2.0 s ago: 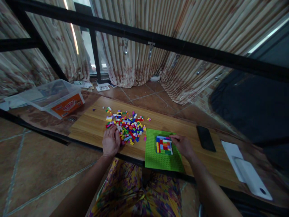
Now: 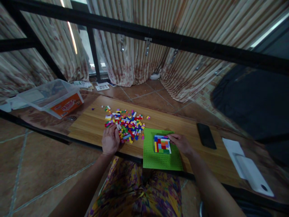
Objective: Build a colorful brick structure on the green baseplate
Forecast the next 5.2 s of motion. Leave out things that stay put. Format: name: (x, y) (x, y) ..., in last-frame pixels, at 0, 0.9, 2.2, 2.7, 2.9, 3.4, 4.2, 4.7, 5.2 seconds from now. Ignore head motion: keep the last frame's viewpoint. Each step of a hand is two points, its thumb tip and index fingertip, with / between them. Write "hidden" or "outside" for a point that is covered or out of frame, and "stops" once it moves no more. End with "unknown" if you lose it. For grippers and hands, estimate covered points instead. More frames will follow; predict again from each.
purple brick: (143, 135) (142, 138) (168, 138) stops
right hand: (168, 136)/(166, 139) (145, 137)/(143, 137) (170, 138)/(168, 138) (168, 138)/(166, 138) (168, 138)/(166, 139) (168, 138)/(166, 140) (168, 139)/(167, 139) (167, 138)/(166, 139) (168, 138)/(168, 136)

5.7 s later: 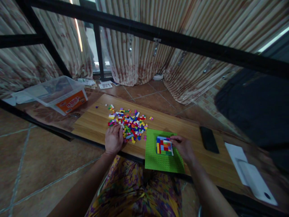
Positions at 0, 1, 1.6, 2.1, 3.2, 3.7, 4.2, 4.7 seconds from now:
green baseplate with brick structure: (164, 150) (170, 148) (169, 150) (165, 148) stops
red brick: hidden hidden hidden hidden (144, 131) (143, 138) (163, 138) (171, 135)
left hand: (122, 130)/(123, 126) (122, 130)/(123, 126) (122, 130)/(123, 126) (122, 130)/(123, 127) (120, 129)/(121, 125) (142, 140)/(145, 142) (146, 138)/(146, 140) (139, 132)/(141, 129)
right hand: (171, 139)/(170, 138) (166, 146)/(177, 135) (170, 152)/(169, 135) (159, 142)/(164, 131) (144, 131)/(144, 131) (144, 139)/(140, 138) (163, 141)/(160, 139) (170, 137)/(169, 134)

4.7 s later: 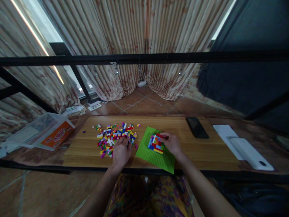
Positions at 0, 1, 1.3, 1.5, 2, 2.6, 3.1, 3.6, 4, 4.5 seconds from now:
long light blue brick: hidden hidden (121, 149) (121, 149) (121, 149) (122, 149) (144, 160) (163, 142) (161, 140) (160, 139)
left hand: (129, 143)/(130, 140) (117, 159)/(119, 156) (117, 157)/(118, 156) (118, 155)/(119, 153) (118, 155)/(118, 153) (120, 151)/(121, 149) (140, 161)/(143, 162) (144, 159)/(147, 158) (145, 160)/(148, 160) (145, 160)/(147, 160)
right hand: (160, 138)/(159, 136) (160, 137)/(157, 137) (160, 137)/(157, 138) (160, 138)/(158, 138) (160, 139)/(158, 139) (170, 142)/(170, 140) (146, 162)/(142, 157) (166, 144)/(165, 144) (162, 139)/(162, 140) (162, 140)/(163, 140)

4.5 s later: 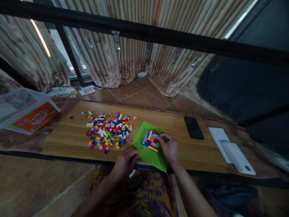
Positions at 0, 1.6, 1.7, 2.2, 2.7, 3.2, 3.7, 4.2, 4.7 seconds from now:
pink brick: (130, 140) (130, 140) (130, 140) (130, 140) (130, 140) (130, 140) (130, 140) (130, 141) (166, 136)
left hand: (138, 156)/(140, 156) (137, 156)/(140, 154) (138, 156)/(140, 155) (138, 156)/(141, 156) (137, 157)/(141, 157) (138, 157)/(141, 156) (137, 161)/(141, 161) stops
right hand: (158, 136)/(159, 137) (155, 137)/(156, 135) (157, 136)/(157, 134) (155, 134)/(155, 136) (159, 131)/(156, 136) (158, 135)/(157, 137) (148, 136)/(147, 136) (131, 142)/(132, 143) (164, 137)/(164, 137)

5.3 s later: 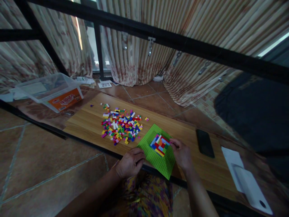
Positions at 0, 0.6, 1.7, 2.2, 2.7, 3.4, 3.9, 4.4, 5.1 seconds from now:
pink brick: (170, 141) (170, 142) (162, 140) hidden hidden hidden hidden hidden hidden
right hand: (171, 143)/(168, 141) (170, 142)/(170, 139) (164, 142)/(162, 140) (139, 139)/(139, 139) (155, 137)/(154, 136) (162, 138)/(159, 135) (161, 138)/(158, 134) (163, 137)/(163, 135) (160, 136)/(159, 137)

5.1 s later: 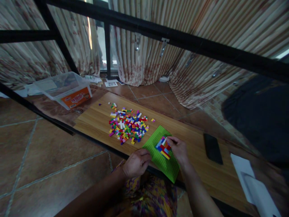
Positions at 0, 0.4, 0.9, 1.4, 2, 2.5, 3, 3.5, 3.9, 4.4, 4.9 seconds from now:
small white brick: hidden hidden hidden hidden hidden hidden (189, 143) (170, 140) (168, 140) (168, 140) (169, 143)
left hand: (148, 161)/(153, 163) (148, 160)/(152, 163) (148, 163)/(152, 155) (148, 163)/(152, 160) (148, 160)/(149, 163) (151, 162)/(148, 166) (147, 159)/(150, 162) stops
right hand: (167, 138)/(166, 139) (172, 142)/(170, 141) (170, 142)/(168, 140) (169, 139)/(166, 138) (142, 116)/(138, 119) (140, 116)/(139, 120) (189, 146)/(187, 146) (172, 143)/(169, 144) (170, 140)/(169, 141) (168, 140)/(168, 141) (184, 142)/(184, 141)

